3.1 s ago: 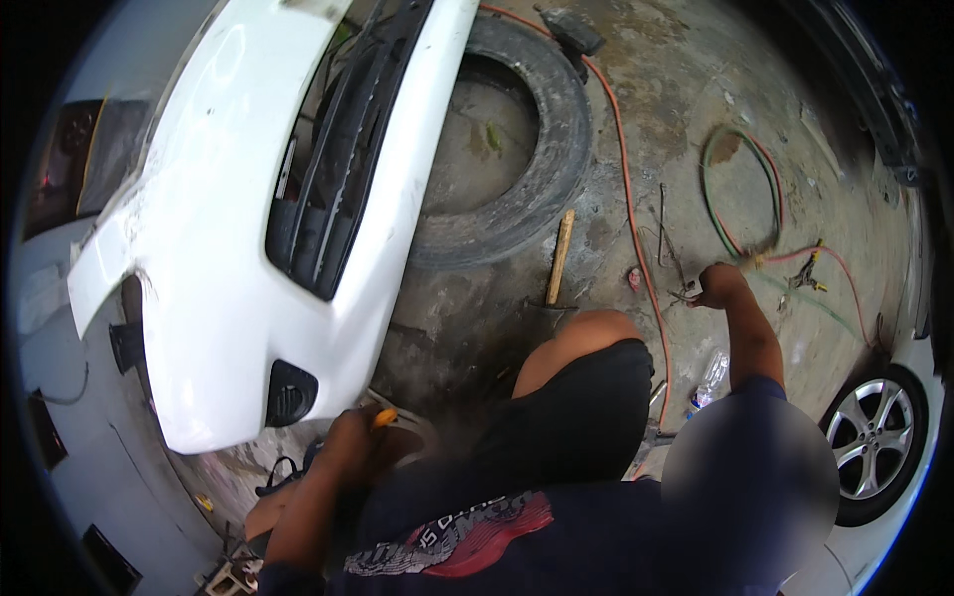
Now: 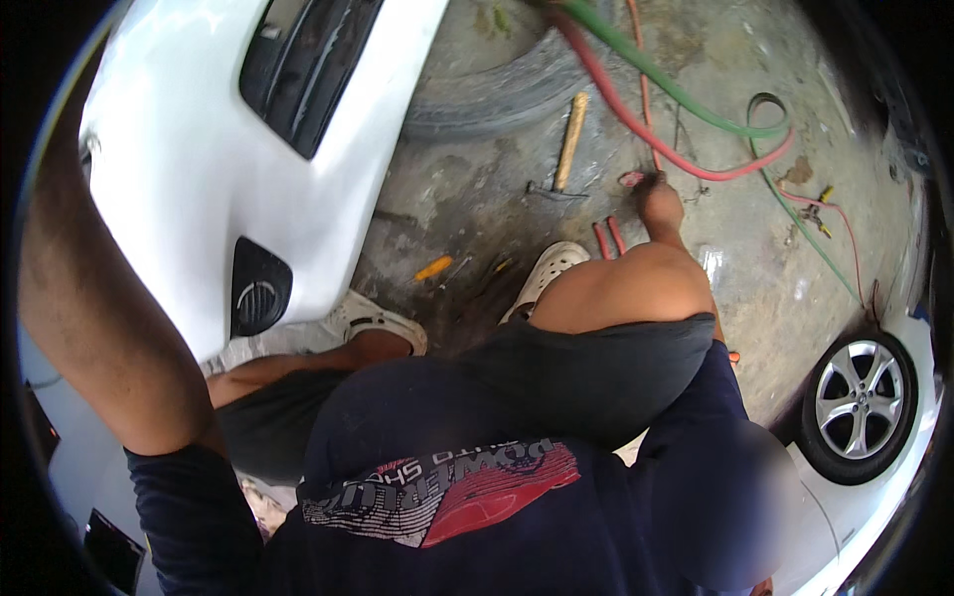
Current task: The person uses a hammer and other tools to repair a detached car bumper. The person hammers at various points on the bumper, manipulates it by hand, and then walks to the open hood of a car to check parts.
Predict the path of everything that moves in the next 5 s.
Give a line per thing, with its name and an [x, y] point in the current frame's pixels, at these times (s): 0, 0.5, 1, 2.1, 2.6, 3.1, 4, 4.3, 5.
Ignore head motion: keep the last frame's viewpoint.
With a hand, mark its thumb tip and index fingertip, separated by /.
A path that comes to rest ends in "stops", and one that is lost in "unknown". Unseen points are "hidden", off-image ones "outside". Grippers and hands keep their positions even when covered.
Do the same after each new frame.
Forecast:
small pink lighter: [630, 179] [633, 200] [684, 363] hidden hidden hidden hidden hidden hidden
right hand: [647, 182]/[659, 183] [623, 205]/[628, 180] [668, 374]/[678, 350] unknown

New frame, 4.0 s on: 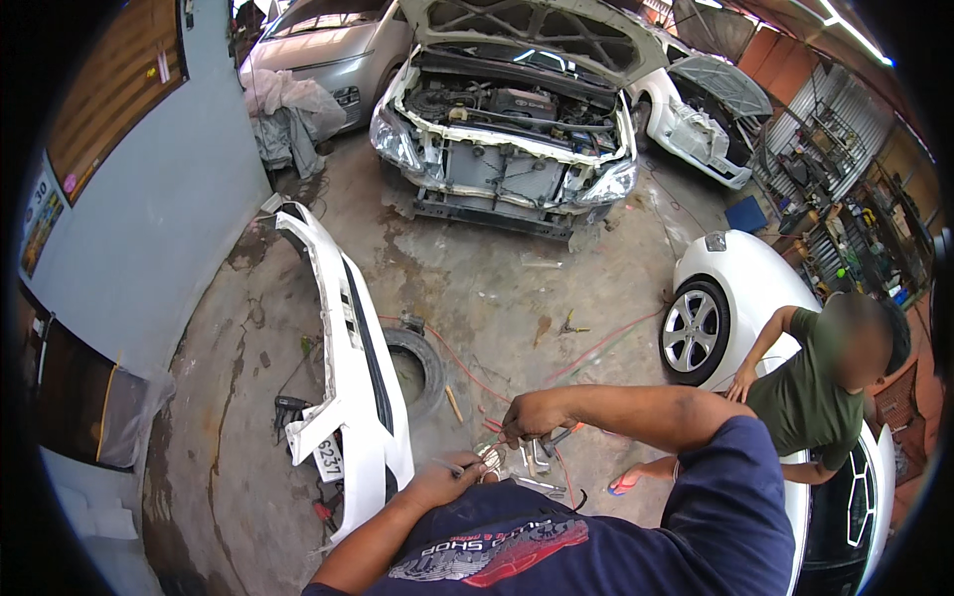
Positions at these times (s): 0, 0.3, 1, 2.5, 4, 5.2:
brass gas torch with red and green hoses: [462, 469] [446, 444] [264, 482] [543, 513] [633, 259] [545, 157]
left hand: [484, 468]/[482, 468] [485, 439]/[481, 443] [186, 447]/[195, 448] [514, 527]/[523, 520] [541, 480]/[532, 478] [475, 253]/[471, 258]
right hand: [503, 444]/[516, 447] [509, 397]/[515, 413] [636, 513]/[641, 519] [572, 511]/[544, 475] [665, 292]/[643, 299] [562, 172]/[557, 178]

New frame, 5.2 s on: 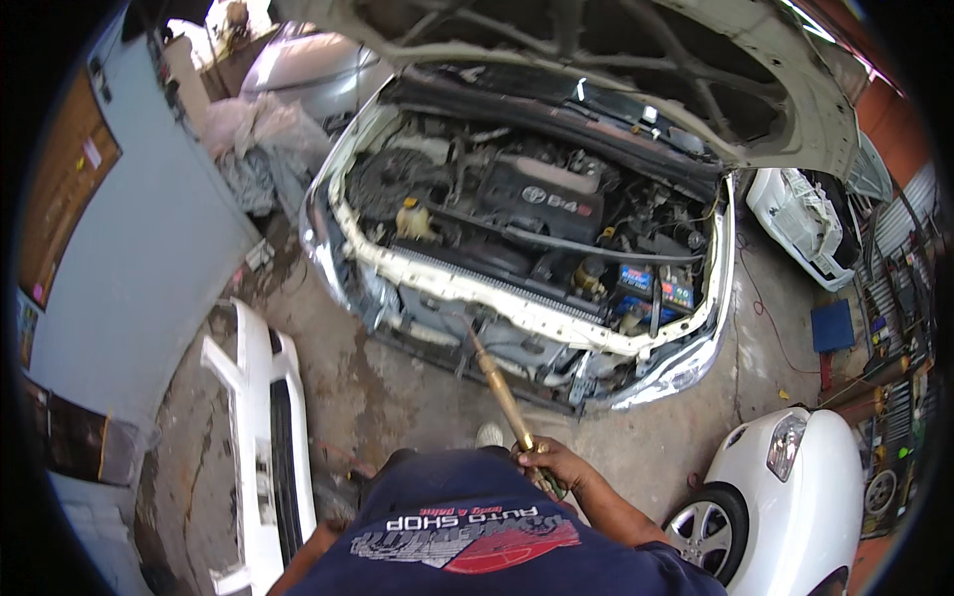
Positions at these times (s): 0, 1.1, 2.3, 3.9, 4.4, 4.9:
white car bumper: [268, 462] [268, 462] [268, 462] [290, 451] [301, 448] [287, 454]
brass gas torch with red and green hoses: [507, 402] [534, 243] hidden hidden hidden hidden
left hand: [352, 534]/[351, 531] [324, 514]/[322, 520] [315, 485]/[316, 487] [232, 354]/[228, 384] [240, 349]/[242, 376] [228, 351]/[227, 378]
right hand: [519, 461]/[513, 458] [534, 275]/[544, 267] [323, 199]/[316, 185] [259, 208]/[259, 211] [257, 216]/[258, 218] [255, 222]/[256, 225]

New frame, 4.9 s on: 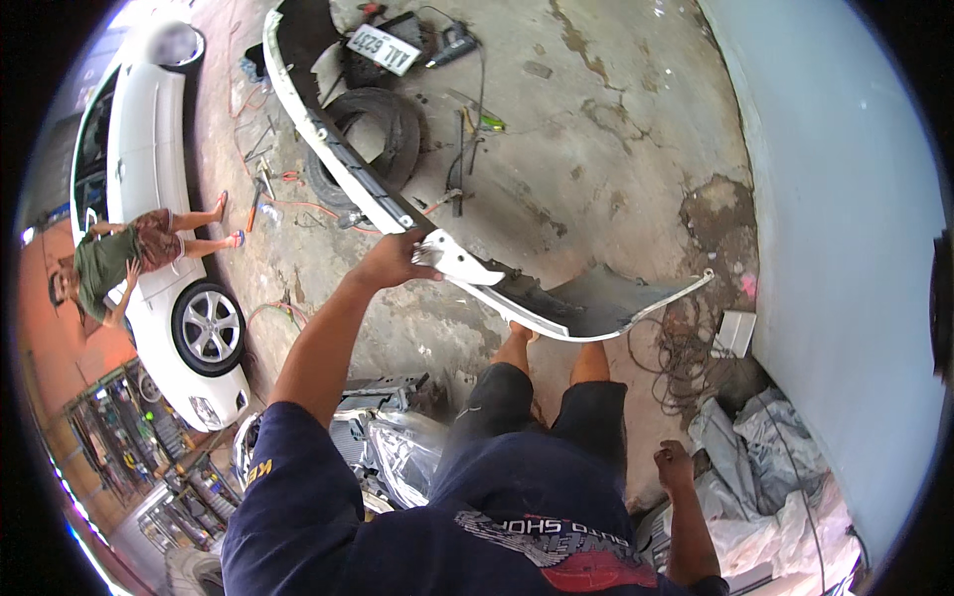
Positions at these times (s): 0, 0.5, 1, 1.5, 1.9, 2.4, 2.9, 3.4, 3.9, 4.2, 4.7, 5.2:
white car bumper: [373, 201] [407, 166] [416, 142] [368, 133] stops
left hand: [442, 277]/[433, 228] [522, 193]/[498, 167] [572, 189]/[543, 161] [459, 354]/[450, 342] [432, 400]/[426, 382] [368, 398]/[367, 369] [326, 406]/[326, 370] [322, 394]/[346, 379] [323, 391]/[347, 380] [328, 401]/[344, 383] [323, 399]/[333, 378] [323, 388]/[331, 368]
right hand: [657, 456]/[663, 445] [679, 439]/[680, 433] [691, 437]/[688, 428] [706, 382]/[705, 372] [680, 374]/[685, 364] [482, 341]/[489, 312] [302, 371]/[312, 362] [310, 356]/[316, 339] [321, 344]/[343, 341] [329, 355]/[347, 355] [332, 364]/[363, 354] [334, 345]/[355, 342]

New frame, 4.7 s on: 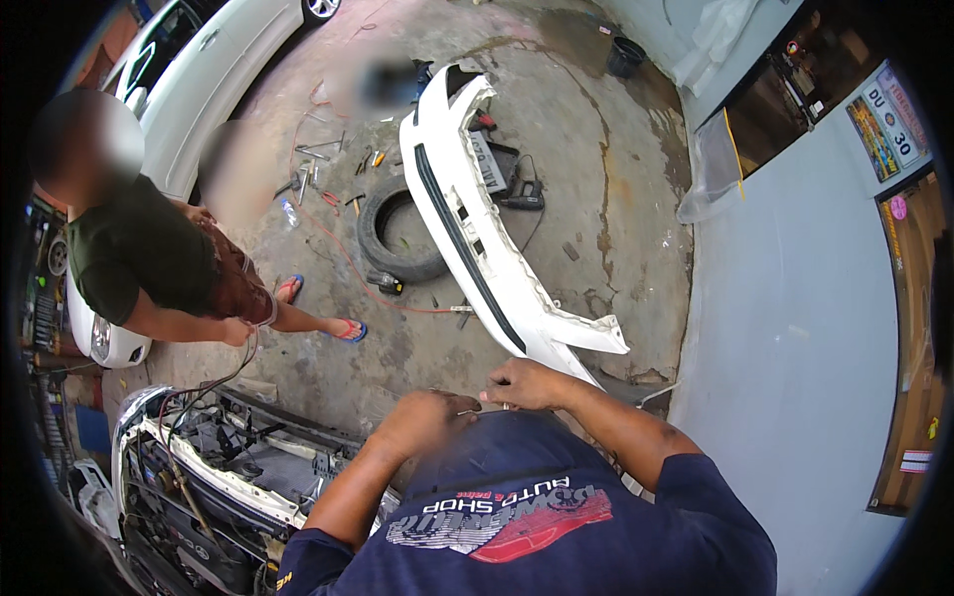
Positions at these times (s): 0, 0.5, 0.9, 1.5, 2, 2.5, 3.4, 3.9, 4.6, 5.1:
white car bumper: [470, 231] [470, 231] [470, 231] [470, 231] [470, 231] [470, 231] [470, 231] [470, 231] [474, 233] [470, 252]
left hand: [473, 419]/[471, 407] [474, 411]/[478, 399] [473, 394]/[476, 382] [473, 397]/[482, 380] [468, 403]/[478, 386] [464, 409]/[473, 391] [412, 447]/[411, 438] [416, 454]/[412, 449] [404, 455]/[400, 451] [403, 456]/[397, 453]
right hand: [484, 396]/[504, 398] [487, 383]/[488, 388] [501, 364]/[490, 373] [507, 363]/[501, 369] [494, 378]/[504, 381] [493, 381]/[500, 381] [495, 354]/[492, 331] [507, 356]/[510, 331] [595, 384]/[602, 378] [581, 386]/[581, 377]

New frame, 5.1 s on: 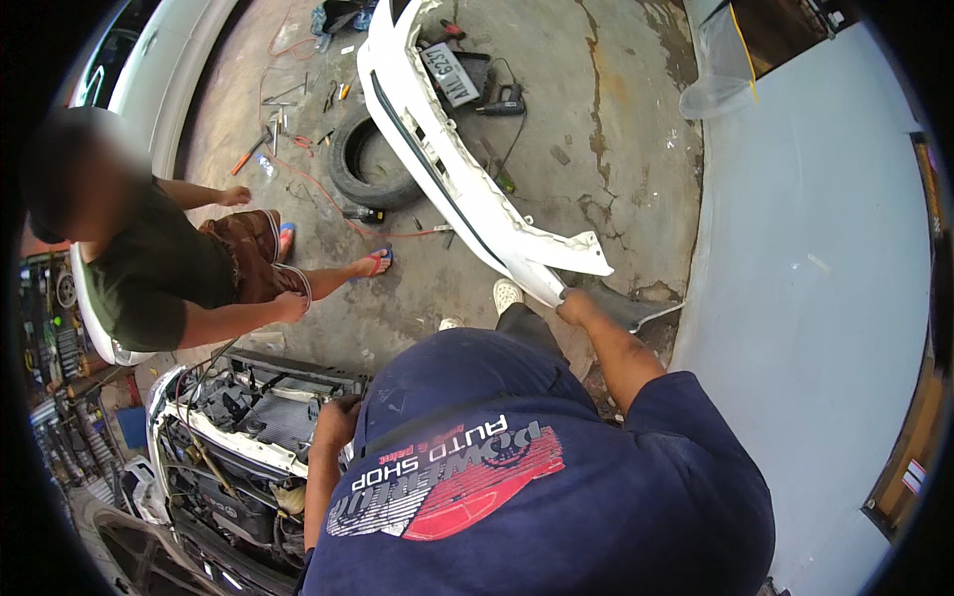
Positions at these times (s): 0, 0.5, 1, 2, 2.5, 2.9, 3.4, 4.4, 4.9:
white car bumper: [440, 171] [445, 167] [451, 171] [423, 156] [401, 148] [312, 114] stops
brass gas torch with red and green hoses: [213, 469] [213, 469] [213, 469] [213, 469] [213, 469] [213, 469] [213, 469] [228, 466] [158, 419]
left hand: [361, 404]/[359, 400] [363, 413]/[362, 408] [380, 428]/[379, 427] [392, 414]/[393, 411] [296, 370]/[307, 377] [244, 360]/[259, 369] [208, 363]/[219, 379] [233, 471]/[230, 473] [160, 430]/[156, 431]
right hand: [560, 310]/[562, 299] [567, 304]/[570, 298] [565, 301]/[569, 292] [557, 273]/[557, 268] [507, 269]/[513, 257] [413, 271]/[419, 259] [385, 203]/[389, 201] [297, 225]/[302, 221] [228, 283]/[235, 270]

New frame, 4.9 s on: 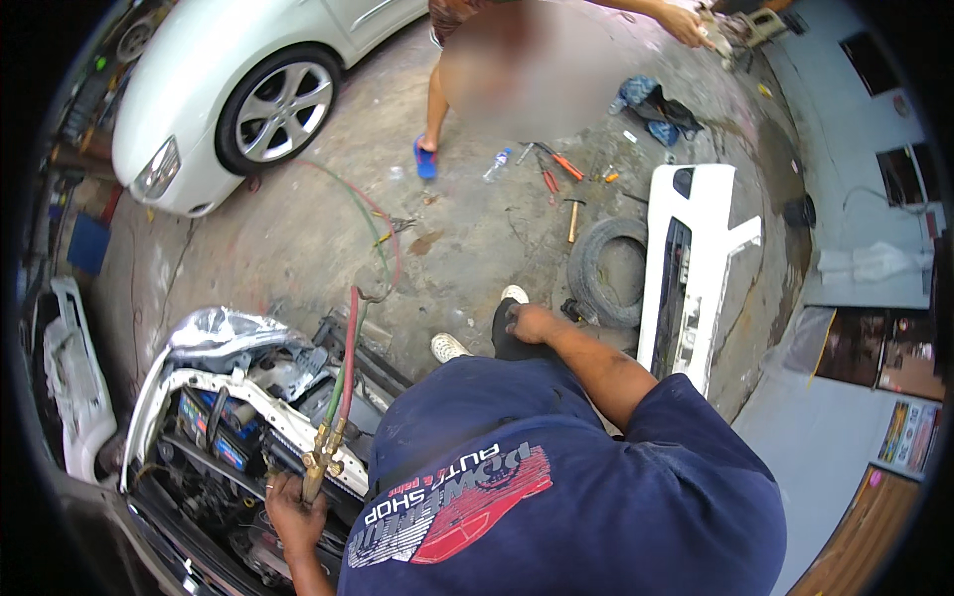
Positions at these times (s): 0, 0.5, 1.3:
brass gas torch with red and green hoses: [315, 474] [343, 325] [398, 145]
left hand: [318, 496]/[305, 495] [356, 338]/[345, 316] [405, 172]/[390, 173]
right hand: [510, 329]/[515, 315] [600, 337]/[601, 336] [616, 308]/[616, 311]

